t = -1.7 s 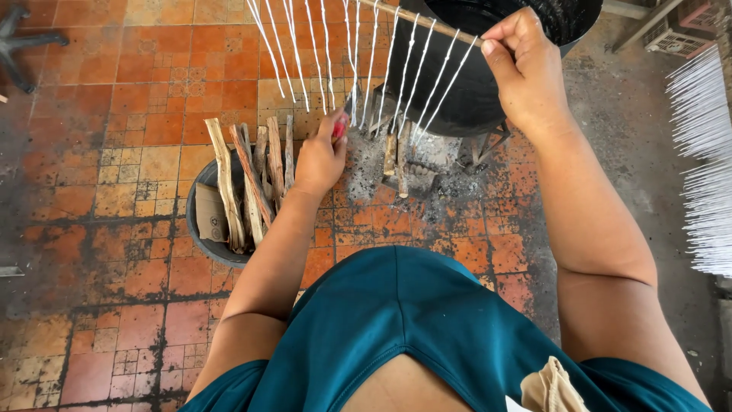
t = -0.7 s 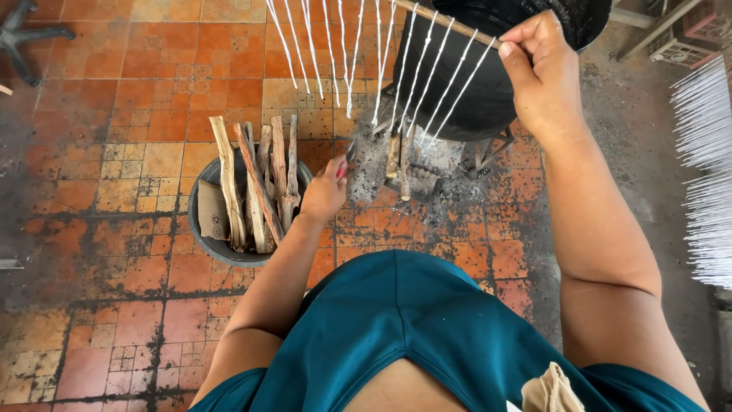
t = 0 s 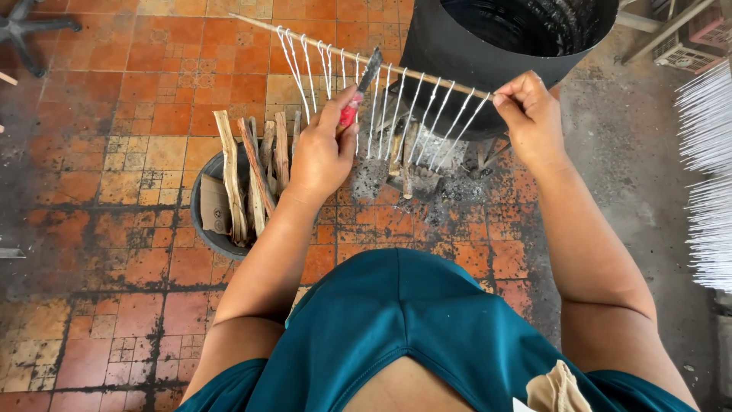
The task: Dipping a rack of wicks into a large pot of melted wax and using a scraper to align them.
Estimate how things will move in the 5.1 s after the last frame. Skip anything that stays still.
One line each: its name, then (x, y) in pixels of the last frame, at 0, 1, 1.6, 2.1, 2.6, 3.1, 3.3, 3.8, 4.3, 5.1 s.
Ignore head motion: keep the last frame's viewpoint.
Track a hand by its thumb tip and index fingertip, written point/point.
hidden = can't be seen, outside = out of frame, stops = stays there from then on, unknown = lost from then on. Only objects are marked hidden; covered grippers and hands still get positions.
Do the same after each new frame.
wooden rod with hanging white wicks: (372, 86) (381, 92) (398, 67) (404, 68) (396, 85) (394, 83) (398, 81) (395, 80) (398, 75) (423, 51)
red-handled metal scraper: (358, 96) (269, 68) (310, 103) (286, 121) (329, 74) (326, 75) (318, 78) (314, 67) (325, 78) (338, 155)
left hand: (351, 128)/(350, 89) (272, 100)/(260, 62) (310, 125)/(305, 98) (286, 144)/(285, 114) (325, 105)/(319, 68) (323, 107)/(318, 70) (315, 113)/(311, 75) (315, 101)/(305, 63) (325, 110)/(317, 77) (333, 171)/(334, 152)
right hand: (497, 95)/(501, 99) (513, 104)/(515, 107) (536, 86)/(539, 89) (537, 90)/(540, 91) (522, 102)/(523, 107) (523, 101)/(525, 103) (526, 100)/(526, 103) (526, 98)/(529, 100) (530, 94)/(534, 97) (550, 72)/(554, 74)

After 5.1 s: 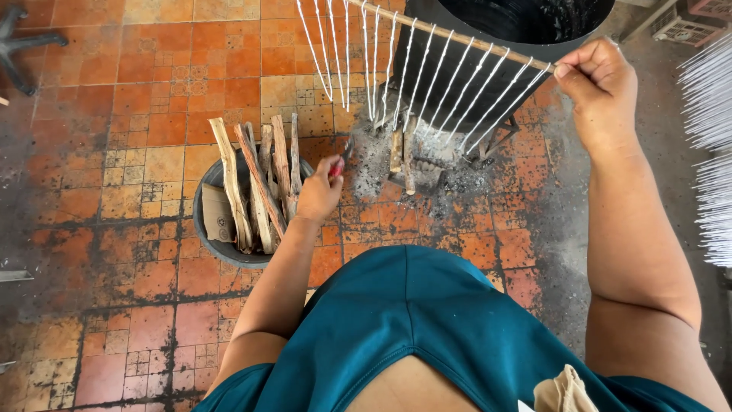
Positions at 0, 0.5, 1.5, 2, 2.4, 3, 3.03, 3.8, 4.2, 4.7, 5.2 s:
wooden rod with hanging white wicks: (426, 51) (419, 51) (432, 53) (451, 58) (501, 70) (694, 127) (706, 132) outside outside outside outside
red-handled metal scraper: (342, 161) (344, 121) (367, 126) (367, 137) (445, 107) (559, 173) (566, 177) (674, 241) (706, 174) outside outside
left hand: (338, 178)/(337, 158) (363, 115)/(362, 114) (381, 127)/(376, 129) (380, 138)/(382, 139) (456, 113)/(451, 104) (574, 183)/(548, 180) (581, 188)/(555, 184) (676, 250)/(671, 241) (722, 183)/(701, 182) outside outside
right hand: (559, 67)/(564, 69) (557, 74)/(562, 78) (581, 79)/(586, 80) (602, 100)/(605, 109) (644, 138)/(647, 147) outside outside outside outside outside outside

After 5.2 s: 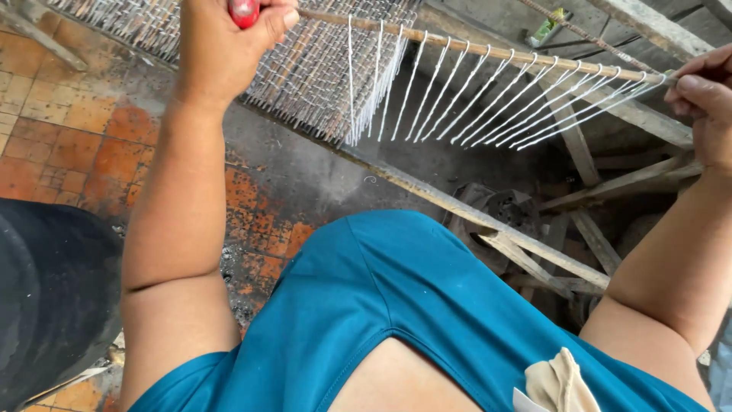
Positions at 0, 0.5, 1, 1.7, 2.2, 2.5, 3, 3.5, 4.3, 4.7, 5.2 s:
wooden rod with hanging white wicks: (480, 69) (458, 85) (401, 87) (383, 76) (377, 78) (377, 83) (374, 104) (378, 95) (391, 75) (407, 59) outside
red-handled metal scraper: (242, 9) (341, 112) (331, 150) (330, 149) (327, 151) (329, 150) (310, 154) (309, 158) (354, 135) (355, 120) outside
left hand: (292, 12)/(243, 18) (359, 117)/(354, 113) (339, 149)/(329, 151) (337, 146)/(327, 149) (335, 149)/(326, 152) (337, 149)/(326, 151) (318, 151)/(311, 155) (318, 157)/(312, 159) (339, 146)/(342, 143) (352, 135)/(344, 128) outside
right hand: (686, 77)/(705, 63) (561, 37)/(564, 33) (450, 29)/(446, 30) (418, 22)/(419, 18) (414, 24)/(414, 18) (418, 26)/(416, 25) (419, 29)/(421, 33) (416, 26)/(418, 29) (425, 26)/(424, 18) outside outside

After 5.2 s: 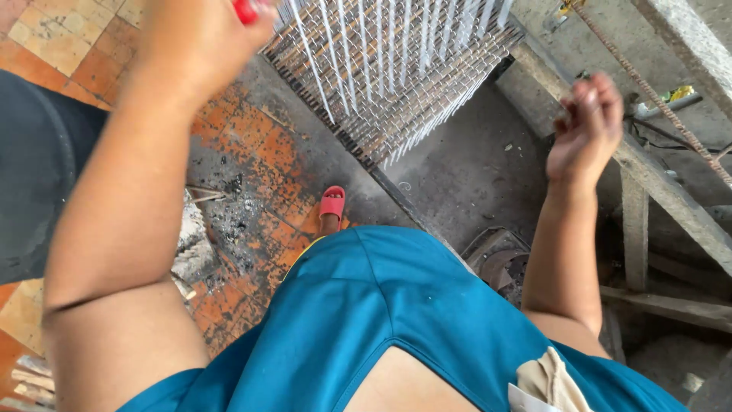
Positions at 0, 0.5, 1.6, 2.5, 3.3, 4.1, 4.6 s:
wooden rod with hanging white wicks: (395, 34) outside outside outside hidden hidden hidden
red-handled metal scraper: (249, 10) outside (271, 27) (266, 21) (244, 116) (229, 227) (111, 214)
left hand: (267, 9)/(243, 6) outside (272, 35)/(267, 32) (271, 30)/(264, 36) (237, 115)/(243, 107) (212, 228)/(214, 232) (97, 213)/(106, 218)
right hand: (585, 93)/(595, 80) (498, 147)/(503, 139) (442, 157)/(449, 150) (436, 151)/(443, 145) (322, 146)/(317, 137) (246, 239)/(244, 239) (107, 213)/(121, 212)

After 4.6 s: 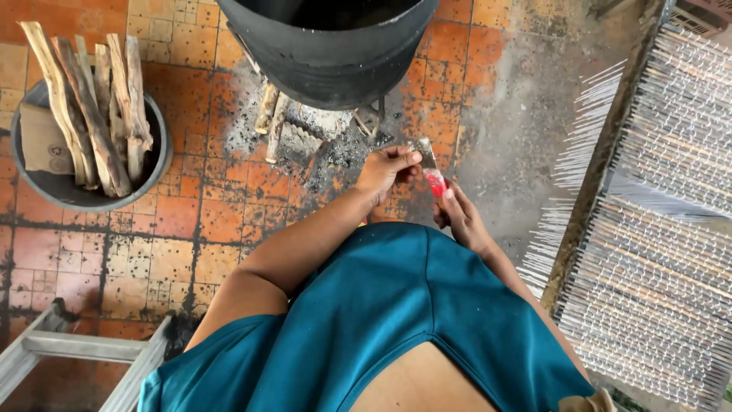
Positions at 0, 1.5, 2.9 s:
red-handled metal scraper: (432, 174) outside outside
left hand: (423, 156)/(415, 160) outside outside
right hand: (451, 190)/(436, 180) outside outside

